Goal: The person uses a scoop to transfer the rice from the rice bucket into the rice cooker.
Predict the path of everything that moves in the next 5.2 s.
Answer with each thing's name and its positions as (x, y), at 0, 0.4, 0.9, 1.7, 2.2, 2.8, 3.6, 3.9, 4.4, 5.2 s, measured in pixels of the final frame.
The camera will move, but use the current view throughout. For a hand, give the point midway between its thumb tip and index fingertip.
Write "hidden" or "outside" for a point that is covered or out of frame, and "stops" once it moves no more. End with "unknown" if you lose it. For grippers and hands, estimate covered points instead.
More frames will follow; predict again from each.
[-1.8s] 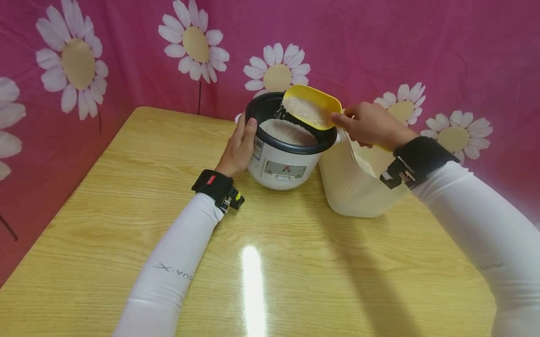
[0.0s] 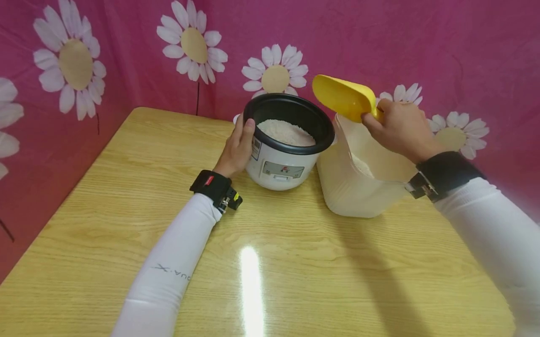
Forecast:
yellow plastic scoop: (354, 101) (378, 107) (395, 119) (384, 140) (376, 152) (372, 161) (372, 166) (368, 166) (368, 166) (363, 164)
right hand: (372, 121) (395, 126) (412, 139) (401, 157) (389, 163) (383, 171) (378, 176) (371, 173) (370, 175) (366, 173)

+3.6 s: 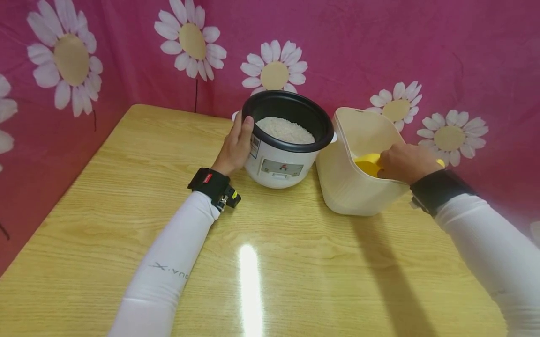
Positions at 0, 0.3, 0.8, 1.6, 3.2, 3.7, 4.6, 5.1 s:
yellow plastic scoop: (371, 165) (367, 164) (367, 165) (362, 162) hidden (369, 173) (379, 171) (387, 169)
right hand: (377, 174) (370, 172) (369, 174) (365, 171) unknown

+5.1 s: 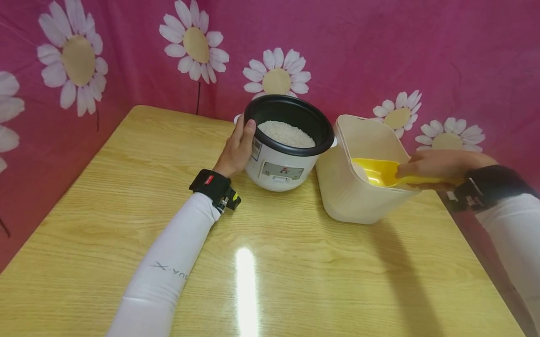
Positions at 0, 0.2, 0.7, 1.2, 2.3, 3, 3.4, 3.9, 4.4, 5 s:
yellow plastic scoop: (386, 174) (388, 173) (395, 171) (402, 165) (363, 129) (325, 114) (317, 106) (311, 97) (332, 91) (382, 122)
right hand: (399, 184) (400, 181) (410, 182) (417, 178) (375, 143) (346, 134) (333, 125) (329, 118) (350, 113) (395, 134)

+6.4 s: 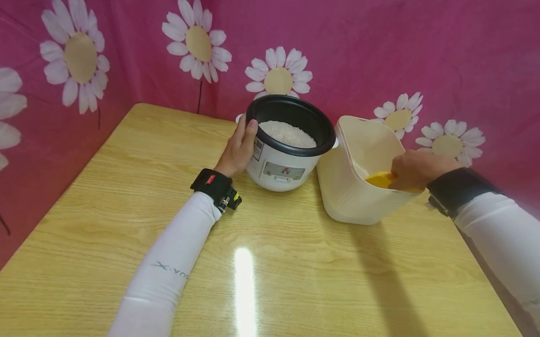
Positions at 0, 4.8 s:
yellow plastic scoop: (381, 180) (365, 169)
right hand: (387, 186) (365, 179)

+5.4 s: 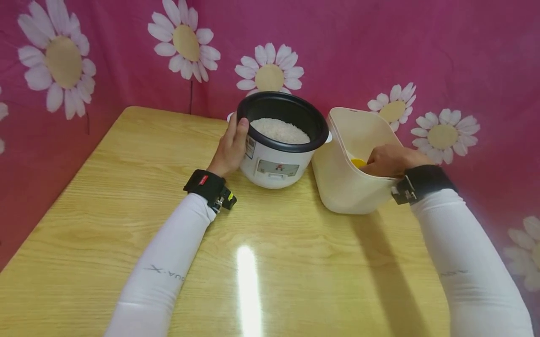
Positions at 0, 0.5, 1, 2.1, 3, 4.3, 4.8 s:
yellow plastic scoop: (361, 166) (362, 167) (369, 163) (393, 151) (369, 124) (321, 97) (320, 91)

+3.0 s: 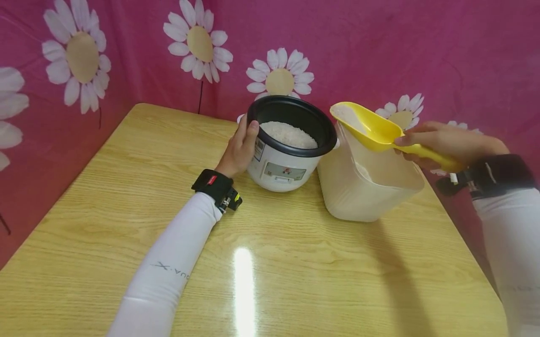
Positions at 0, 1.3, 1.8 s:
yellow plastic scoop: (379, 132) (331, 103) (331, 97)
right hand: (395, 152) (341, 124) (345, 116)

